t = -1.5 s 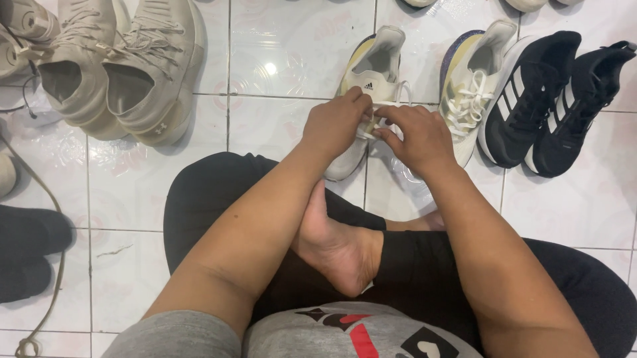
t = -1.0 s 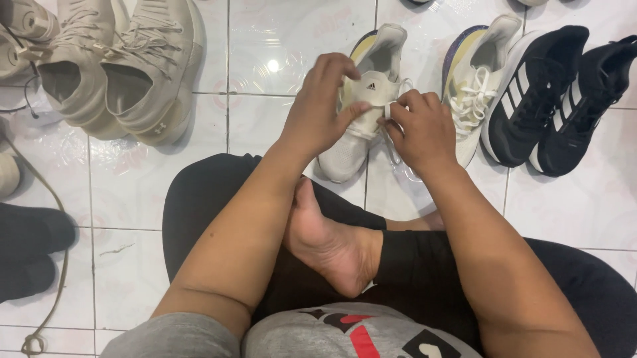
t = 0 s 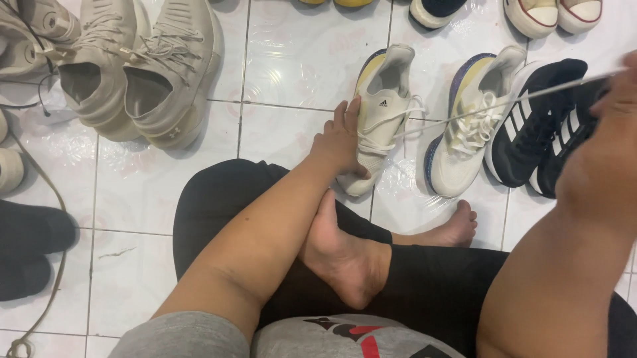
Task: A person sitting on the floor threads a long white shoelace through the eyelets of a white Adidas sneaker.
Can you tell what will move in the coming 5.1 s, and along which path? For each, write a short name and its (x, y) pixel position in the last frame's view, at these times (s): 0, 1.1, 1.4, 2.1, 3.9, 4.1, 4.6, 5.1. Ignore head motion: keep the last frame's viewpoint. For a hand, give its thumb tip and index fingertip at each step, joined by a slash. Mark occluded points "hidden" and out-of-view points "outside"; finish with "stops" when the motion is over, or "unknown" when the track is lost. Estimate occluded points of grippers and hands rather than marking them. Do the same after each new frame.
long white shoelace: (493, 106) (392, 137) (391, 143) (396, 123) (487, 147) (389, 117) (365, 118) (362, 134)
left hand: (368, 178)/(354, 98) (378, 129)/(383, 129) (380, 138)/(378, 139) (375, 99)/(370, 109) (347, 118)/(358, 110) (385, 95)/(385, 117) (362, 76)/(378, 83) (359, 131)/(357, 130)
right hand: (635, 119)/(633, 121) (396, 144)/(396, 144) (399, 147)/(394, 147) (408, 130)/(405, 124) (572, 96)/(581, 72) (411, 123)/(404, 107) (391, 121)/(406, 114) (376, 137)/(376, 127)

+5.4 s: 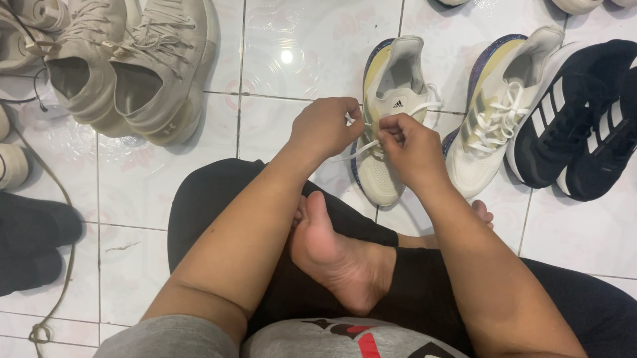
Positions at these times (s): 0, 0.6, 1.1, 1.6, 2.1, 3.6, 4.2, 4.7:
white Adidas sneaker with yellow and purple sole: (392, 114) (394, 114) (393, 113) (390, 121) (395, 122) (397, 131) stops
long white shoelace: (362, 134) (367, 132) (369, 127) (389, 142) hidden (493, 139) (474, 98) (485, 131)
left hand: (362, 123)/(355, 121) (367, 125)/(362, 130) (372, 124)/(369, 123) (363, 123)/(384, 114) (364, 119)/(371, 127) (406, 83)/(388, 40) (412, 112)/(416, 123) (398, 147)/(403, 143)
right hand: (383, 134)/(381, 125) (384, 134)/(381, 126) (390, 129)/(385, 124) (420, 120)/(409, 114) unknown

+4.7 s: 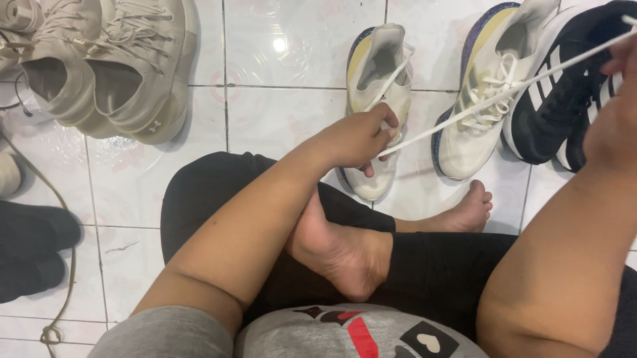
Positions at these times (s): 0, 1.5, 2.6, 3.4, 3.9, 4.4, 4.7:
long white shoelace: (478, 107) (395, 138) (364, 136) (366, 126) (361, 107) (318, 70) (355, 100)
left hand: (388, 130)/(393, 126) (386, 130)/(402, 119) (351, 109)/(363, 98) (362, 115)/(359, 107) (343, 80)/(337, 84) (149, 3)/outside (306, 55)/(289, 29)

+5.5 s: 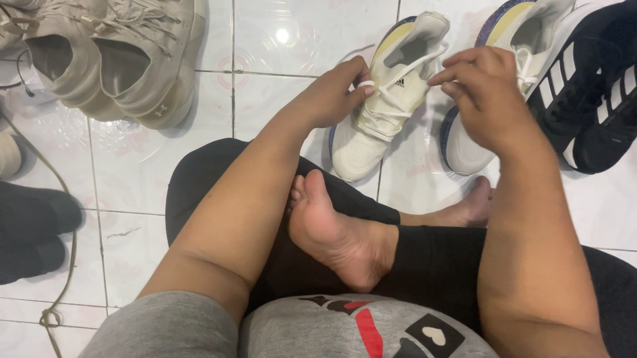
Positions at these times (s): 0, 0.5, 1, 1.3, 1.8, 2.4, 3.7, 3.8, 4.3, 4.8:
long white shoelace: (376, 92) (380, 97) (387, 97) (385, 98) (387, 104) (395, 108) (404, 106) (404, 105) (402, 103) (383, 102)
left hand: (371, 87)/(362, 87) (365, 82)/(360, 87) (370, 87)/(365, 94) (364, 87)/(358, 93) (361, 86)/(355, 93) (358, 90)/(359, 91) (374, 91)/(372, 111) (372, 102)/(370, 111) (367, 95)/(364, 103) (351, 71)/(336, 84)
right hand: (443, 94)/(430, 94) (408, 117)/(401, 111) (411, 118)/(411, 104) (436, 89)/(423, 76) (415, 121)/(413, 115) (451, 117)/(431, 118) (439, 106)/(453, 95) (440, 102)/(451, 93) (441, 89)/(438, 81) (415, 117)/(411, 101)

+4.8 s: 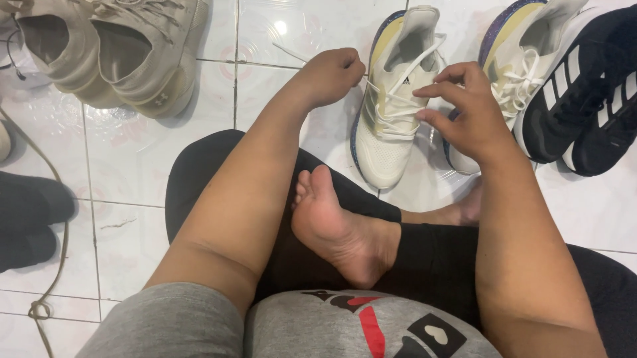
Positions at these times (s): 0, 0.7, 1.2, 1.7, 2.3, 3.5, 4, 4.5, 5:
white Adidas sneaker with yellow and purple sole: (396, 95) (395, 94) (398, 92) (402, 94) (410, 87) (396, 90) (389, 97) stops
long white shoelace: (390, 97) (390, 98) (413, 77) (418, 78) (420, 57) (409, 66) (401, 78) stops
left hand: (359, 64)/(344, 77) (349, 57)/(346, 53) (376, 76)/(400, 67) (404, 63)/(414, 49) (401, 16)/(396, 35) (408, 62)/(406, 65) (400, 72)/(394, 74) (403, 73)/(398, 74) (404, 74)/(400, 75)
right hand: (421, 114)/(418, 97) (437, 87)/(430, 81) (445, 61)/(445, 62) (452, 59)/(438, 65) (474, 65)/(473, 54) (425, 79)/(424, 71) (419, 81)/(418, 73) stops

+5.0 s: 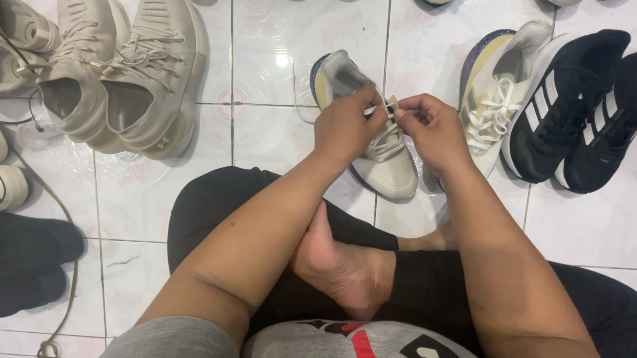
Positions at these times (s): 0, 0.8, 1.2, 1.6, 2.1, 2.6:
long white shoelace: (382, 113) (383, 118) (473, 88) (375, 133) (383, 129) (389, 130)
left hand: (382, 110)/(379, 110) (379, 128)/(378, 96) (373, 133)/(374, 98) (342, 93)/(355, 83) (363, 106)/(364, 102) (367, 112)/(350, 84)
right hand: (398, 113)/(398, 106) (409, 105)/(404, 109) (610, 52)/(586, 67) (488, 74)/(495, 60) (406, 121)/(407, 121) (418, 128)/(414, 128)

